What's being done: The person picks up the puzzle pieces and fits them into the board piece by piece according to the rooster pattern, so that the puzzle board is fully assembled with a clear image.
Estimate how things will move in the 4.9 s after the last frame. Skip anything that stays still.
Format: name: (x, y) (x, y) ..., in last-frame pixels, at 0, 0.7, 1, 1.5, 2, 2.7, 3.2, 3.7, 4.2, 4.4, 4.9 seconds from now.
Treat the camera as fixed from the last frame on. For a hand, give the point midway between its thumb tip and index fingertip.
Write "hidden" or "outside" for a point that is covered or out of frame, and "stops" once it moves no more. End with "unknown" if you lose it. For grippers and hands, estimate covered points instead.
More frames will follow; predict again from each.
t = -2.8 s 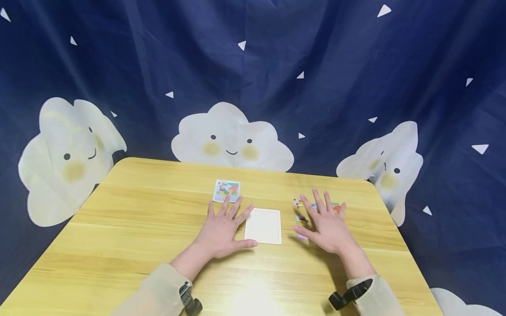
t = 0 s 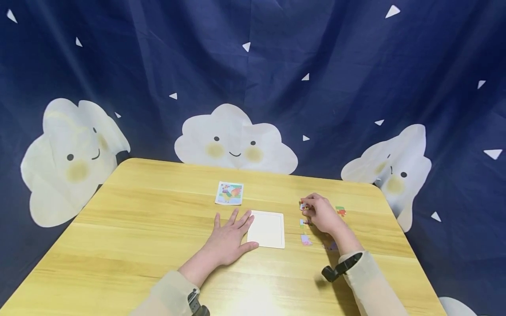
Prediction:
rooster-head corner puzzle piece: (304, 206) (302, 206) (296, 207) (288, 212) (279, 214) (264, 218) (259, 218) stops
right hand: (301, 206) (301, 204) (294, 207) (285, 212) (277, 215) (263, 219) (257, 221) (255, 220) stops

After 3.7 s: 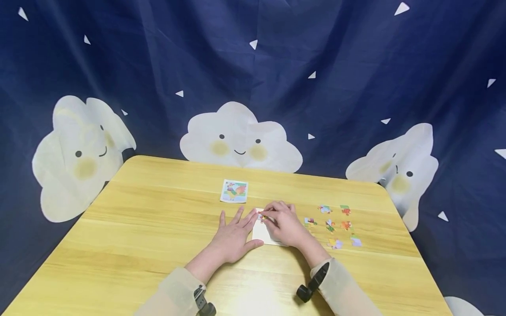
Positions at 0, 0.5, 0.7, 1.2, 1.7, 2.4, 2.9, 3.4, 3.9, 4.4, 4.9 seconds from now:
right hand: (260, 218) (259, 220) (258, 218) (257, 218) (257, 217) (289, 212) (319, 208) (323, 209) (323, 209) (322, 210) (314, 209)

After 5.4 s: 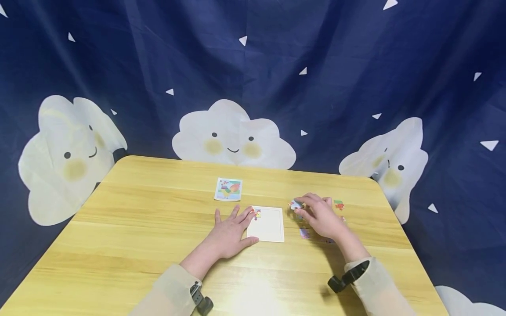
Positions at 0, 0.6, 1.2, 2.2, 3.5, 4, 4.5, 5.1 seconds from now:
blue and teal edge puzzle piece: (296, 205) (280, 211) (268, 214) stops
right hand: (293, 207) (279, 213) (267, 215) (262, 213) (263, 212) (283, 210) (313, 208) (334, 206)

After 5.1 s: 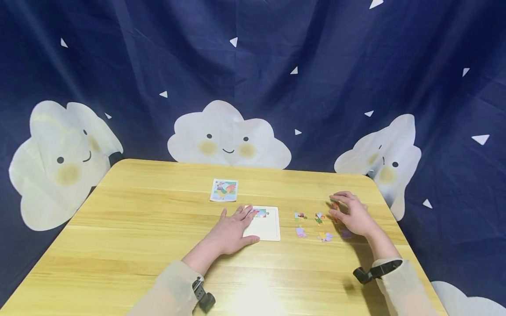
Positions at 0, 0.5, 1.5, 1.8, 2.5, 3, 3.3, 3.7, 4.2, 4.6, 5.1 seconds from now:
green and red corner puzzle piece: (334, 205) (336, 203) (336, 204) (337, 204) (317, 201) (298, 206) (290, 209) (278, 212) (272, 213) stops
right hand: (330, 204) (333, 204) (337, 203) (337, 203) (316, 202) (297, 207) (289, 210) (277, 213) (271, 214) stops

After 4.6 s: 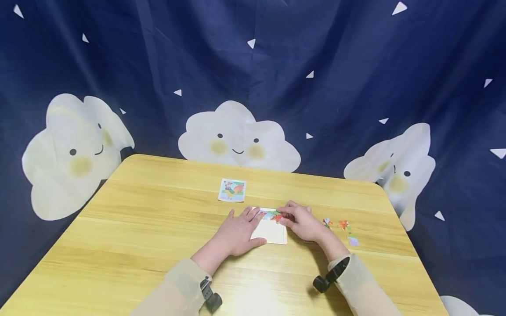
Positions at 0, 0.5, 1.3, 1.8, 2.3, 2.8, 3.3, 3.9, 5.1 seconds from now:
multicolored rooster-breast edge puzzle piece: (307, 221) (307, 221) (307, 221) (307, 221) (307, 221) (307, 220) (307, 220) (295, 217) (263, 222)
right hand: (276, 217) (276, 217) (276, 217) (275, 217) (298, 211) (305, 222) (305, 221) (293, 219) (261, 224)

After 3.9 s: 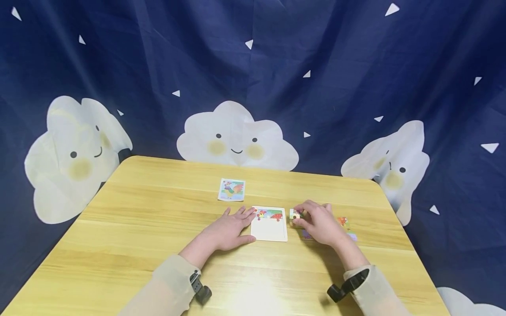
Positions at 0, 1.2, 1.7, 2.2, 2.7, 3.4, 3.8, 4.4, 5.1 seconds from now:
multicolored rooster-breast edge puzzle piece: (295, 215) (263, 220) stops
right hand: (292, 217) (261, 222) (257, 224) (257, 224) (258, 226) (276, 222) (296, 218) (317, 218) (323, 219)

